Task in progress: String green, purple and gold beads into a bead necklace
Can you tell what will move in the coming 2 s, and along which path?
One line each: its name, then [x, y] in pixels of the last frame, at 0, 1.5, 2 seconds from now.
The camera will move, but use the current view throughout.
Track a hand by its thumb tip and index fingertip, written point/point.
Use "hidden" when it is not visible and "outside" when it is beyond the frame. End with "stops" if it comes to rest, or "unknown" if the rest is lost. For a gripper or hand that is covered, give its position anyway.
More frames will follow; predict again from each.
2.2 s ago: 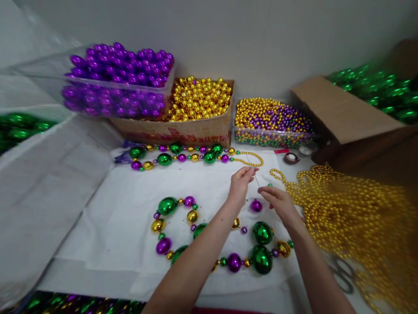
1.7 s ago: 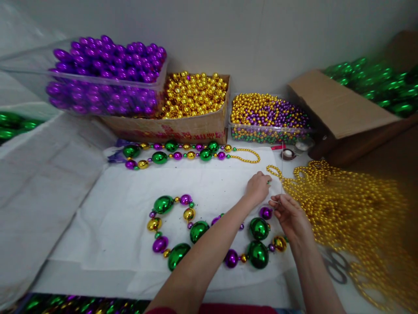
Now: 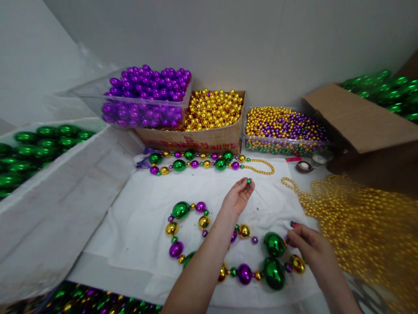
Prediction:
long thin beading needle: [266, 206] [271, 201] [264, 186]
small green bead: [249, 181] [266, 193] [270, 215]
left hand: [246, 182]/[245, 180] [266, 189]/[263, 189] [266, 180]/[265, 182]
right hand: [288, 232]/[291, 244] [272, 207]/[273, 215] [268, 201]/[268, 202]

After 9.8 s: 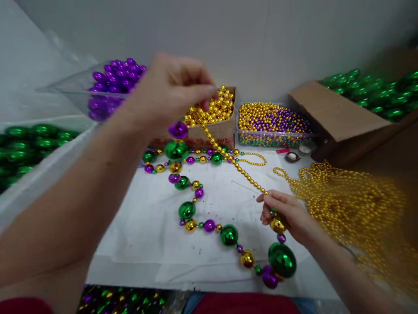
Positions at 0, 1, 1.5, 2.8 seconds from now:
green, purple and gold bead necklace: [229, 235] [235, 223] [237, 223] [231, 222]
dark-handled scissors: hidden [337, 252] hidden [333, 262]
left hand: [224, 106]/[224, 113] [249, 179]/[248, 182] [247, 180]/[246, 183] [239, 176]/[241, 182]
right hand: [264, 198]/[259, 203] [343, 261]/[331, 249] unknown

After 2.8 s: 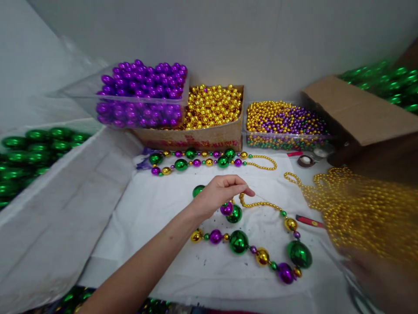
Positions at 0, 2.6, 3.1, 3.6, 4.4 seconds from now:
green, purple and gold bead necklace: [238, 242] hidden hidden [216, 232] [200, 227]

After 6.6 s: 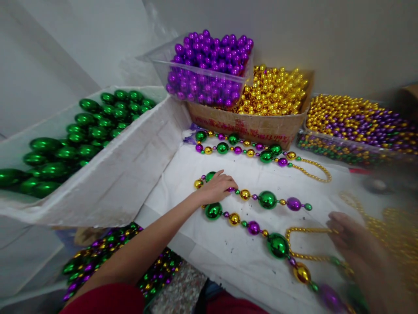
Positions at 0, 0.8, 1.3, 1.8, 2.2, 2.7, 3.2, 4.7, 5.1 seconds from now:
green, purple and gold bead necklace: [234, 219] [244, 216] [245, 217] [244, 218] [244, 218] [242, 220] [242, 224] [250, 229] [242, 229]
small green bead: [308, 207] [308, 214] [304, 219] [300, 225] [296, 226] [291, 227] [301, 229] hidden hidden
left hand: [230, 192]/[238, 191] [300, 212]/[304, 207] [316, 224]/[314, 230] [314, 231]/[318, 225] [316, 222]/[308, 228] [312, 220]/[312, 217] [317, 241]/[319, 236] [312, 243]/[301, 245] [297, 229]/[293, 235]
right hand: [332, 215]/[332, 219] [328, 218]/[325, 223] [322, 224]/[323, 221] [327, 229]/[326, 236] [322, 228]/[319, 232] [313, 239]/[315, 245] [326, 237]/[319, 238] [319, 230]/[307, 224] [293, 234]/[284, 228]

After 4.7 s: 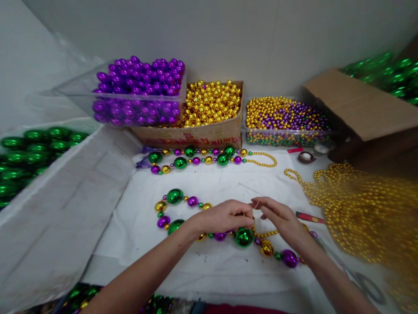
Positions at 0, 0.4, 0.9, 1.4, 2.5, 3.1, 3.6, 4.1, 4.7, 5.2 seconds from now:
green, purple and gold bead necklace: [204, 235] [201, 237] [197, 235] [189, 234] [196, 246] [199, 254] [200, 249] [212, 257] stops
small green bead: hidden hidden [249, 213] [242, 219] [251, 239] [254, 263] [252, 265] [247, 221] [215, 158] [222, 150]
left hand: [255, 224]/[249, 229] [247, 217]/[246, 224] [234, 207]/[239, 211] [219, 207]/[215, 219] [242, 237]/[242, 244] [249, 273]/[240, 289] [244, 275]/[235, 294] [240, 215]/[237, 225] [204, 160]/[203, 163] [214, 164]/[209, 167]
right hand: [261, 211]/[254, 210] [245, 223]/[242, 221] [264, 210]/[269, 217] [289, 207]/[292, 216] [261, 239]/[264, 250] [279, 262]/[287, 276] [283, 266]/[286, 281] [273, 209]/[274, 216] [237, 157]/[240, 162] [248, 159]/[249, 162]

